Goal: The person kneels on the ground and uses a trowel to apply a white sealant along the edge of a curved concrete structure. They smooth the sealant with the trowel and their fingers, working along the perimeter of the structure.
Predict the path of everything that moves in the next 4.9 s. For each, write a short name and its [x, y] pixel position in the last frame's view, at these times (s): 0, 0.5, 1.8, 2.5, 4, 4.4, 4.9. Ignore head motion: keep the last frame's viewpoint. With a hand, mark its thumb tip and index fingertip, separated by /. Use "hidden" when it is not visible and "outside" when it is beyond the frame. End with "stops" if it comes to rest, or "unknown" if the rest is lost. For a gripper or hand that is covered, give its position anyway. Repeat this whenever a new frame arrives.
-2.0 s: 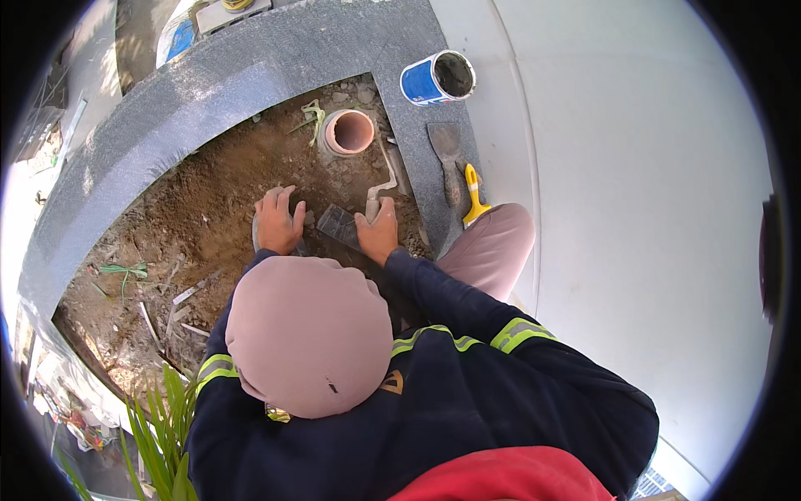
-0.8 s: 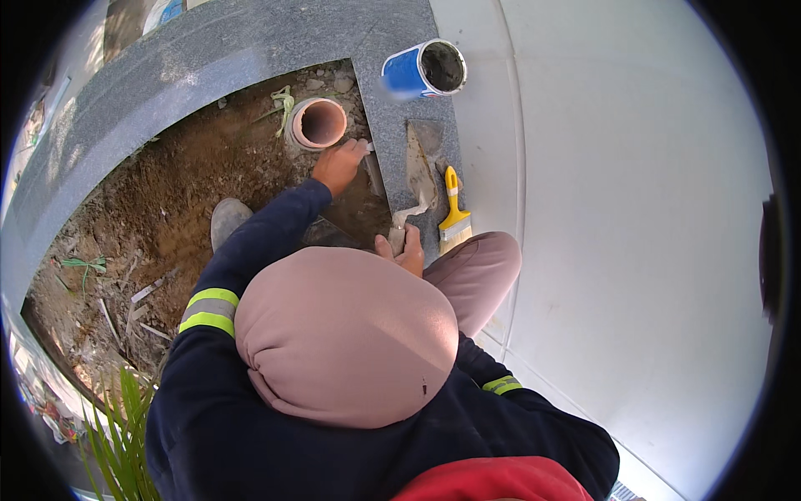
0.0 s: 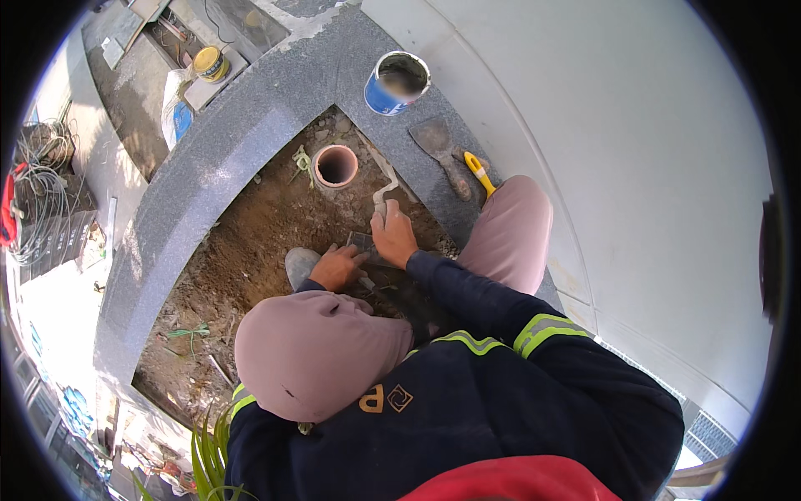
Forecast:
pointed metal trowel: [393, 182] [383, 165] [414, 207] [408, 207] [383, 227] [355, 242] [406, 194]
small pale tile strip: [376, 243] [365, 283] stops
left hand: [361, 270]/[366, 256] [316, 249]/[313, 235] [337, 247]/[331, 236] [334, 245]/[328, 235] [332, 243]/[325, 233] [330, 244]/[320, 234] [336, 242]/[327, 233]
right hand: [375, 214]/[384, 207] [370, 194]/[378, 184] [393, 231]/[405, 236] [386, 242]/[400, 236] [363, 260]/[369, 254] [347, 280]/[355, 270] [379, 221]/[389, 222]

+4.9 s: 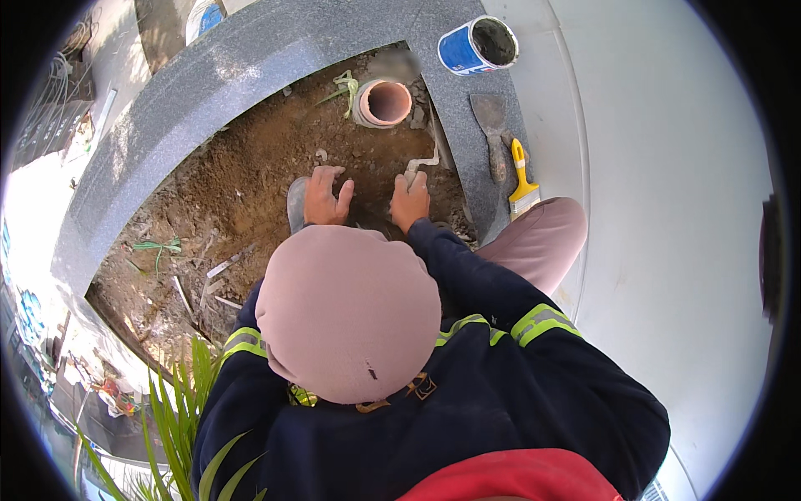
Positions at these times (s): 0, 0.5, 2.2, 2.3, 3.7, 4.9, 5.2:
pointed metal trowel: [436, 157] [443, 117] [422, 103] [426, 102] [423, 125] [435, 134] [432, 123]
right hand: [399, 175]/[407, 179] [413, 135]/[423, 140] [396, 137]/[409, 137] [397, 138]/[410, 137] [390, 161]/[398, 162] [405, 166]/[418, 164] [399, 153]/[408, 153]

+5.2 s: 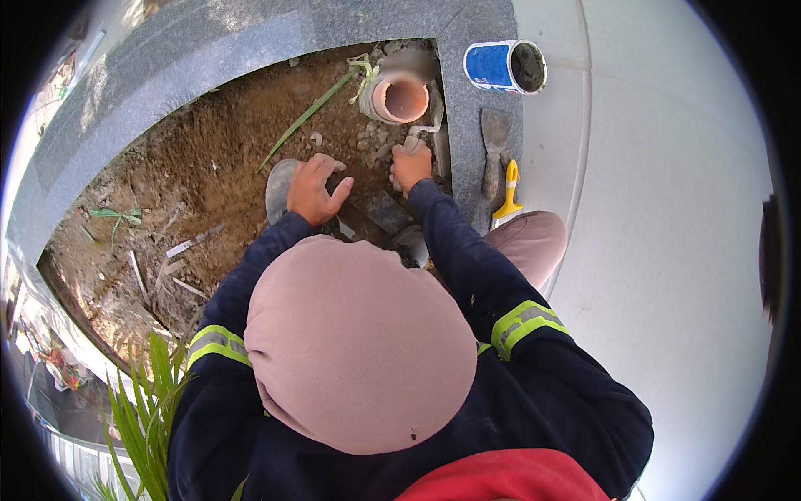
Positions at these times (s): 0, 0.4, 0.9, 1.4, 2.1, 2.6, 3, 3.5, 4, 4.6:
pointed metal trowel: [436, 125] [426, 131] [434, 103] [445, 81] [353, 74] [318, 86] [353, 70] [311, 102] [352, 79] [347, 90]
left hand: [348, 182]/[340, 170] [346, 183]/[340, 171] [347, 183]/[339, 172] [346, 183]/[339, 171] [362, 135]/[366, 126] [305, 137]/[300, 119] [339, 100]/[324, 113] [329, 135]/[328, 148] [339, 111]/[334, 107] [351, 123]/[342, 118]
right hand: [395, 149]/[403, 150] [387, 164]/[395, 165] [403, 136]/[414, 134] [435, 126]/[450, 120] [357, 162]/[383, 112] [410, 189]/[423, 161] [395, 200]/[404, 174] [397, 199]/[406, 174] [391, 203]/[397, 178] [388, 201]/[393, 177]

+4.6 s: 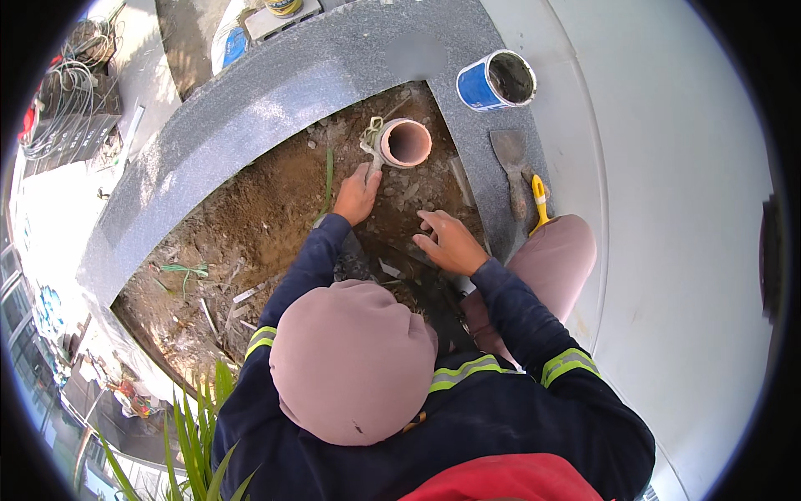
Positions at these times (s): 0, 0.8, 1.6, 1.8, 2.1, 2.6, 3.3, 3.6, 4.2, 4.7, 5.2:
pointed metal trowel: [368, 143] [350, 113] [317, 175] [335, 192] [372, 188] [389, 183] [403, 181] [411, 178] [393, 192] [399, 196] [406, 208]
left hand: [378, 173]/[371, 169] [342, 138]/[330, 134] [302, 203]/[295, 195] [320, 223]/[312, 212] [363, 224]/[354, 213] [396, 221]/[384, 219] [406, 216]/[393, 212] [427, 211]/[416, 217] [391, 229]/[377, 227] [404, 220]/[395, 235] [412, 224]/[407, 243]
right hand: [417, 239]/[421, 216] [420, 237]/[424, 215] [422, 235]/[424, 214] [443, 214]/[445, 192] [506, 201]/[514, 176] [497, 229]/[504, 201] [488, 227]/[493, 197] [476, 223]/[480, 194] [482, 227]/[487, 199] [472, 224]/[476, 194] [473, 210]/[477, 183]

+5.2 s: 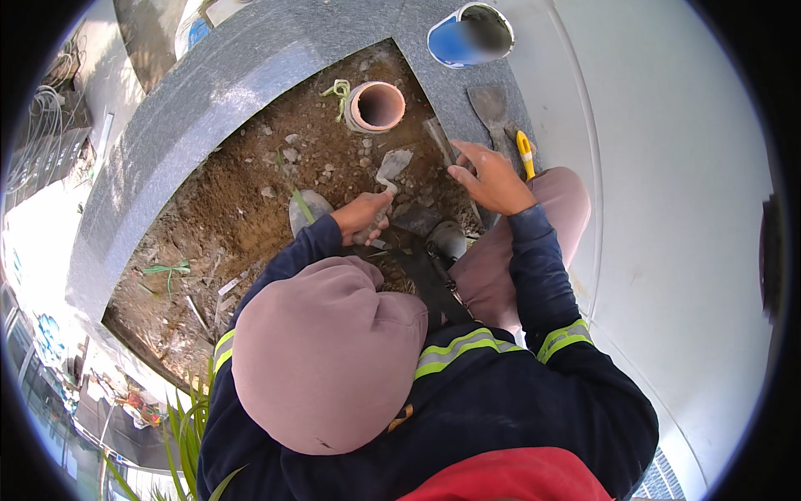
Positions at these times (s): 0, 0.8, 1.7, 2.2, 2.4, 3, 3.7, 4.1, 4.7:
pointed metal trowel: [383, 175] [374, 159] [382, 139] [423, 161] [425, 153] [419, 114] [438, 111] [429, 102] [409, 131]
left hand: [390, 192]/[388, 212] [384, 181]/[383, 203] [391, 181]/[379, 181] [386, 210]/[383, 186] [352, 201]/[351, 179] [347, 199]/[342, 185] [360, 199]/[351, 186] stops
right hand: [454, 170]/[456, 142] [466, 177]/[467, 147] [456, 178]/[461, 153] [424, 187]/[431, 174] [417, 187]/[427, 169] [398, 150]/[406, 134] [411, 135]/[430, 114] [405, 129]/[415, 114] [404, 140]/[410, 120]

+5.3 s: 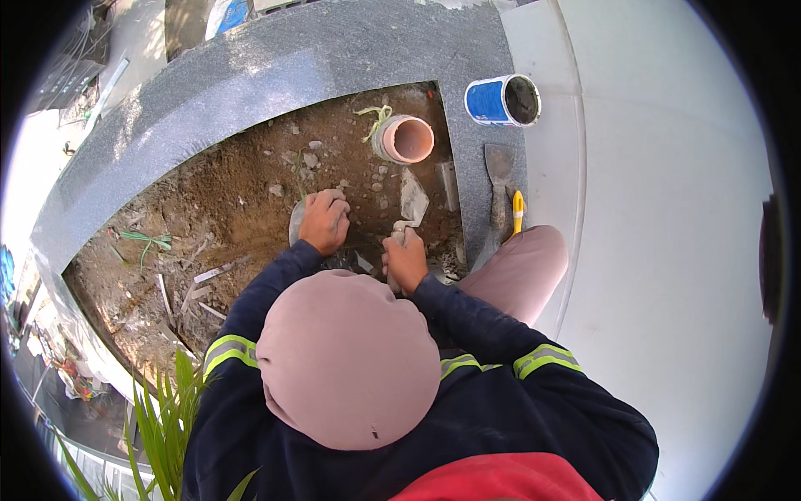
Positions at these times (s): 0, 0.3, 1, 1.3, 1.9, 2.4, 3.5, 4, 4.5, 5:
pointed metal trowel: [412, 215] [356, 164] [280, 174] [271, 172] [185, 171] [179, 177] [125, 242] [165, 226] [136, 228] [280, 204]
left hand: [342, 211]/[343, 206] [277, 198]/[278, 194] [231, 217]/[228, 214] [280, 199]/[295, 195] [190, 195]/[207, 181] [184, 199]/[200, 199] [138, 241]/[138, 252] [180, 233]/[169, 238] [139, 227]/[147, 247] [288, 222]/[268, 226]
right hand: [380, 241]/[386, 239] [333, 203]/[345, 195] [282, 211]/[294, 203] [290, 201]/[284, 183] [320, 203]/[312, 174] [383, 203]/[382, 179] [391, 208]/[388, 183] [378, 209]/[374, 183] [398, 199]/[397, 173] [374, 200]/[375, 180]

